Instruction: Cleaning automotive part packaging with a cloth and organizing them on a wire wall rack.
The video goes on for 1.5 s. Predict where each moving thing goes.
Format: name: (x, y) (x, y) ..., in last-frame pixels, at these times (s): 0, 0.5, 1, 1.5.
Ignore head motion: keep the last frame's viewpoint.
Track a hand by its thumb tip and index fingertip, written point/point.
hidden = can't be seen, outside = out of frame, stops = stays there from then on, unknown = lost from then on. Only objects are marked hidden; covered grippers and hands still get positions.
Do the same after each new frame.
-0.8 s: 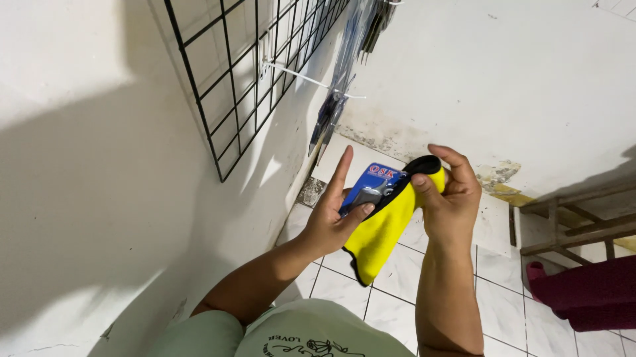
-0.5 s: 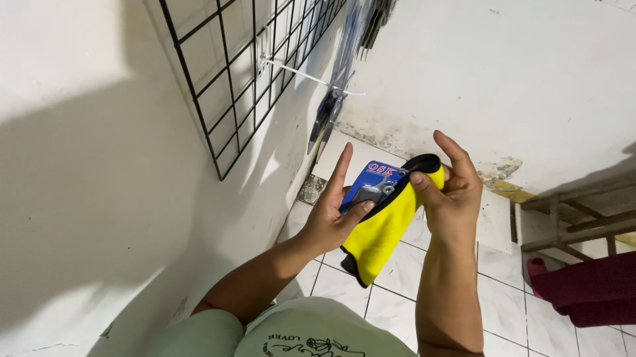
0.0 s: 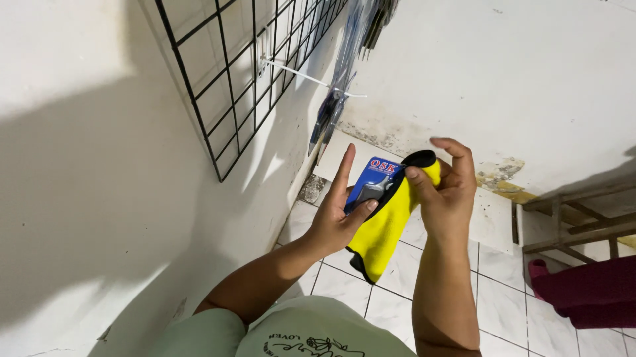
left hand: (370, 205)/(346, 148) (370, 206)/(346, 148) (371, 211)/(353, 153) (374, 214)/(358, 156)
right hand: (410, 166)/(434, 143) (418, 172)/(435, 136) (411, 180)/(434, 132) (406, 186)/(429, 137)

